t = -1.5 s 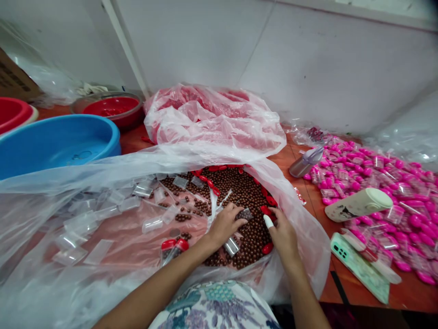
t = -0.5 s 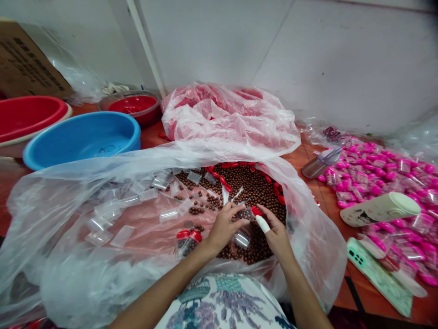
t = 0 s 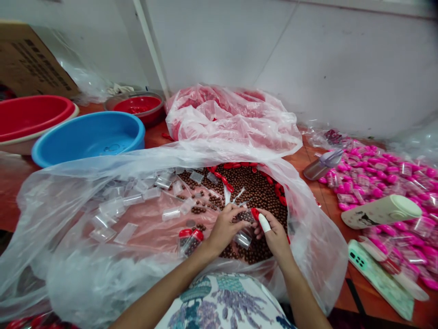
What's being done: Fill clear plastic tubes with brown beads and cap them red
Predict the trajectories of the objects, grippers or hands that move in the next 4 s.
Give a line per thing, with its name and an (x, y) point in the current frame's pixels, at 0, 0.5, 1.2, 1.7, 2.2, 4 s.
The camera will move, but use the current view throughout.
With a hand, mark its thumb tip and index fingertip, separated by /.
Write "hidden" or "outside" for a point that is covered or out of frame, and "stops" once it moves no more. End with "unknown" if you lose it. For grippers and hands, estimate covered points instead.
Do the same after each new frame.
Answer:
clear plastic tube: (246, 217) (241, 220) (236, 234) (233, 235) (219, 243) (226, 251)
red cap: (255, 213) (248, 215) (237, 222) (235, 221) (221, 231) (230, 239)
right hand: (261, 218)/(255, 209) (245, 231)/(247, 208) (237, 244)/(240, 217) (231, 246)/(238, 214) (226, 245)/(221, 226) (226, 244)/(224, 240)

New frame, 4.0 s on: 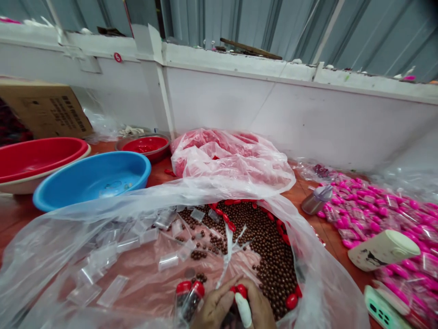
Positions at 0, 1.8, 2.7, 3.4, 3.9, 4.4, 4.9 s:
clear plastic tube: (236, 308) (218, 296) (219, 293) (220, 295) (220, 295) (219, 291) (219, 292)
left hand: (233, 292)/(244, 279) (222, 272)/(235, 271) (223, 271)/(233, 269) unknown
right hand: (237, 299)/(233, 293) (261, 212)/(252, 202) (251, 222)/(248, 215) (177, 148)/(172, 138) (246, 215)/(238, 211) (237, 207)/(233, 200) (247, 220)/(243, 217)

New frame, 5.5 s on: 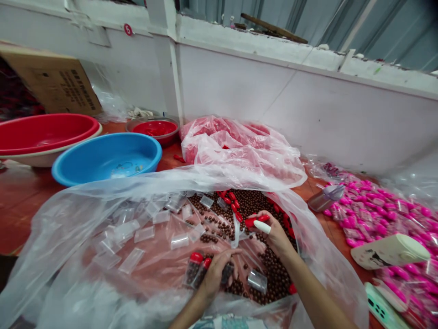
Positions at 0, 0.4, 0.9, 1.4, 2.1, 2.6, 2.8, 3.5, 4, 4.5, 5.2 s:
clear plastic tube: (227, 273) (225, 270) (235, 273) (239, 276) (238, 279) (237, 276) (239, 274) (242, 283) (216, 273) (199, 273) (176, 272)
clear plastic tube: (257, 281) (257, 281) hidden hidden hidden hidden hidden hidden hidden (259, 281) (245, 232)
red cap: (252, 222) (258, 252) (243, 260) (245, 260) (241, 267) (241, 263) (242, 262) (244, 267) (221, 257) (208, 261) (190, 268)
left hand: (229, 253)/(240, 252) (222, 247)/(237, 245) (231, 250)/(241, 243) (235, 253)/(244, 247) (235, 252)/(245, 247) (239, 251)/(245, 242) (235, 248)/(245, 244) (241, 257)/(246, 250) (220, 256)/(223, 248) unknown
right hand: (256, 223)/(258, 219) (262, 253)/(261, 247) (249, 266)/(241, 252) (250, 269)/(244, 256) (245, 277)/(238, 263) (250, 268)/(247, 262) (245, 278)/(248, 247) (248, 286)/(242, 260) (261, 277)/(259, 252) (267, 287)/(256, 271) (263, 235)/(251, 222)

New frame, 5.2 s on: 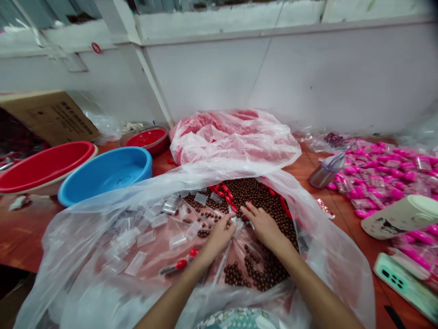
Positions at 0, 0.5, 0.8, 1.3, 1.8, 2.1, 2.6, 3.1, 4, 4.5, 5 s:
clear plastic tube: (239, 220) (252, 211) (254, 207) (259, 204) (253, 218) (257, 233) (252, 244) (250, 248) (231, 249) (232, 257) (235, 255)
red cap: hidden (277, 247) (267, 251) (265, 237) (277, 217) (278, 220) (253, 231) (245, 228) (228, 229) (228, 233) (233, 237)
left hand: (235, 223)/(237, 216) (251, 206)/(253, 204) (259, 202)/(258, 197) (262, 206)/(259, 197) (255, 225)/(254, 210) (257, 239)/(258, 224) (260, 249)/(263, 237) (253, 245)/(255, 237) (237, 237)/(236, 233) (235, 244)/(235, 240) unknown
right hand: (257, 221)/(244, 210) (276, 249)/(276, 240) (278, 261)/(267, 247) (277, 255)/(269, 237) (280, 230)/(278, 223) (274, 234)/(273, 222) (267, 245)/(261, 233) (252, 255)/(254, 231) (270, 242)/(256, 233) (253, 243)/(246, 234) (241, 264)/(241, 236)

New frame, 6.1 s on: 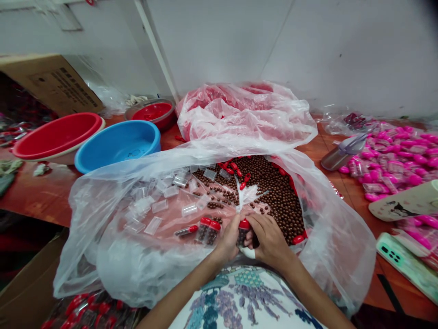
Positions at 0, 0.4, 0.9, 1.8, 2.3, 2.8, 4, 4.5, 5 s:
clear plastic tube: (243, 236) (243, 235) (242, 238) (241, 238) (241, 240) (241, 239) (241, 252) (182, 235) (181, 236)
red cap: (244, 224) (244, 224) (244, 227) (241, 226) (243, 226) (242, 226) (242, 238) (192, 232) (192, 233)
left hand: (244, 214)/(250, 232) (245, 213)/(251, 229) (245, 218)/(249, 232) (240, 213)/(250, 210) (234, 209)/(252, 212) (233, 209)/(251, 211) (234, 233)/(237, 223) (195, 220)/(199, 217) (187, 218)/(184, 215)
right hand: (250, 242)/(245, 219) (246, 244)/(245, 217) (250, 244)/(244, 221) (245, 246)/(242, 220) (248, 230)/(240, 218) (246, 233)/(241, 220) (246, 258)/(243, 236) (251, 245)/(249, 224) (287, 230)/(274, 212)

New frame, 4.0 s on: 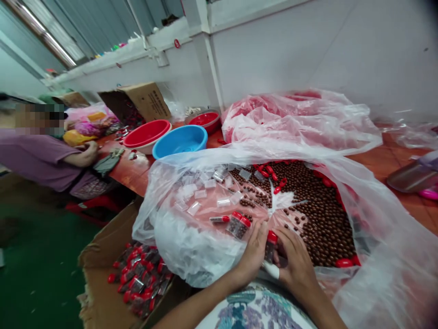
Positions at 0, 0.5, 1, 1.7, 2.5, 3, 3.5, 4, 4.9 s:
clear plastic tube: (270, 249) (217, 218) (215, 221) stops
clear plastic tube: (223, 202) (223, 202) (223, 202) (297, 210) (309, 209) (301, 211) (296, 209) (295, 214) (294, 220)
red cap: (272, 237) (225, 218) (224, 221) stops
small bunch of red caps: hidden hidden hidden (339, 258) (339, 258) (343, 260) (339, 242) (323, 230) (312, 221)
left hand: (266, 226)/(269, 220) (230, 207)/(233, 206) (222, 205)/(220, 202) (290, 212)/(292, 208) (308, 217)/(307, 207) (302, 220)/(297, 209) (301, 217)/(291, 208) (302, 224)/(293, 206) (290, 218)/(296, 216)
right hand: (275, 257)/(275, 233) (282, 246)/(282, 223) (328, 243)/(312, 219) (353, 255)/(332, 222) (356, 254)/(336, 226) (365, 278)/(331, 249) (343, 250)/(331, 233) (326, 216)/(318, 210) (307, 221)/(303, 208)

